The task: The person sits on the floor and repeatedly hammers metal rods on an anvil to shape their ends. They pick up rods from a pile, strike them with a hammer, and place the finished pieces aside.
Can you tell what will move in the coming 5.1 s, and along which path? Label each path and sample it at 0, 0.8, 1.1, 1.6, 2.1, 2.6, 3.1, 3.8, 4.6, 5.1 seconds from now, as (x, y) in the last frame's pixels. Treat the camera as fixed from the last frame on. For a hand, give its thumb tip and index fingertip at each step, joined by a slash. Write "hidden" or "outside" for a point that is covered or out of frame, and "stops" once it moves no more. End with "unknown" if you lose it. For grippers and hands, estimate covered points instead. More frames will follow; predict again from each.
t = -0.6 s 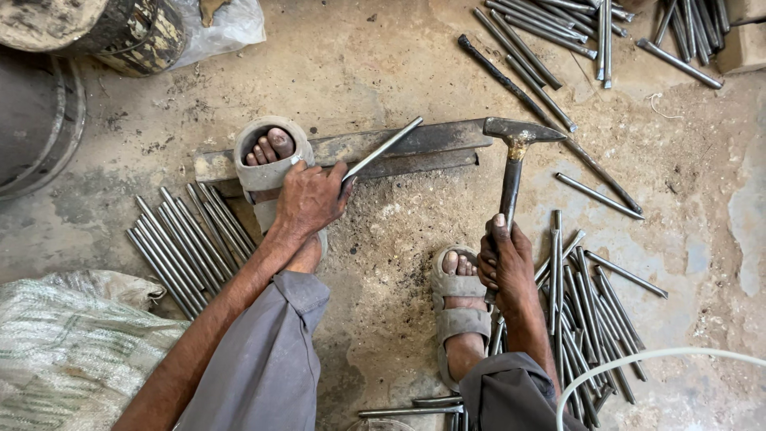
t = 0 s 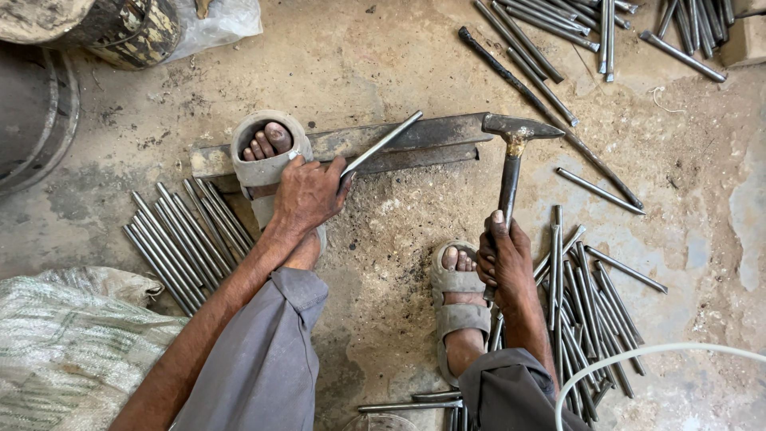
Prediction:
metal hammer: (510, 180) (512, 180) (510, 183) (509, 200) (504, 200) (500, 200) (498, 203) (495, 203) (491, 205) (472, 184)
right hand: (498, 216)/(488, 233) (499, 217)/(490, 232) (496, 218)/(490, 234) (493, 233)/(494, 250) (488, 235)/(488, 251) (487, 234)/(486, 251) (485, 237)/(486, 252) (481, 237)/(482, 251) (480, 240)/(477, 254) (473, 219)/(469, 230)

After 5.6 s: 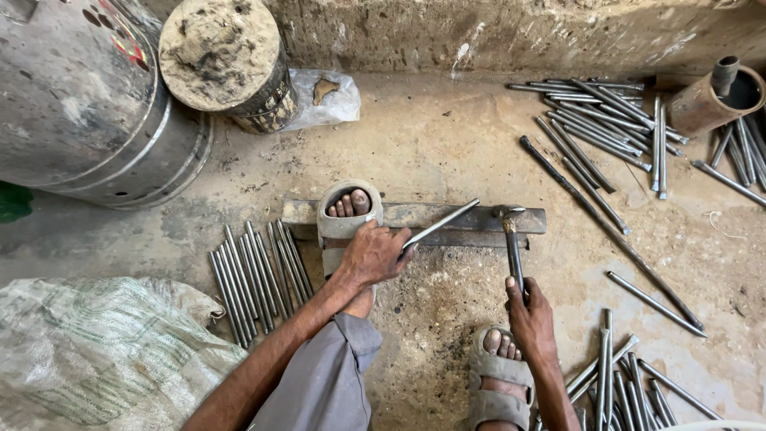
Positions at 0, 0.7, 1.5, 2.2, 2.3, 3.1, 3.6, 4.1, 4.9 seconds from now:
metal hammer: (512, 250) (502, 257) (499, 256) (509, 253) (510, 253) (564, 242) (548, 240) (511, 254) (551, 245)
right hand: (509, 281)/(511, 287) (481, 287)/(479, 297) (485, 285)/(480, 284) (515, 281)/(503, 296) (517, 280)/(503, 294) (559, 281)/(539, 295) (545, 280)/(531, 284) (516, 283)/(508, 300) (546, 285)/(529, 294)

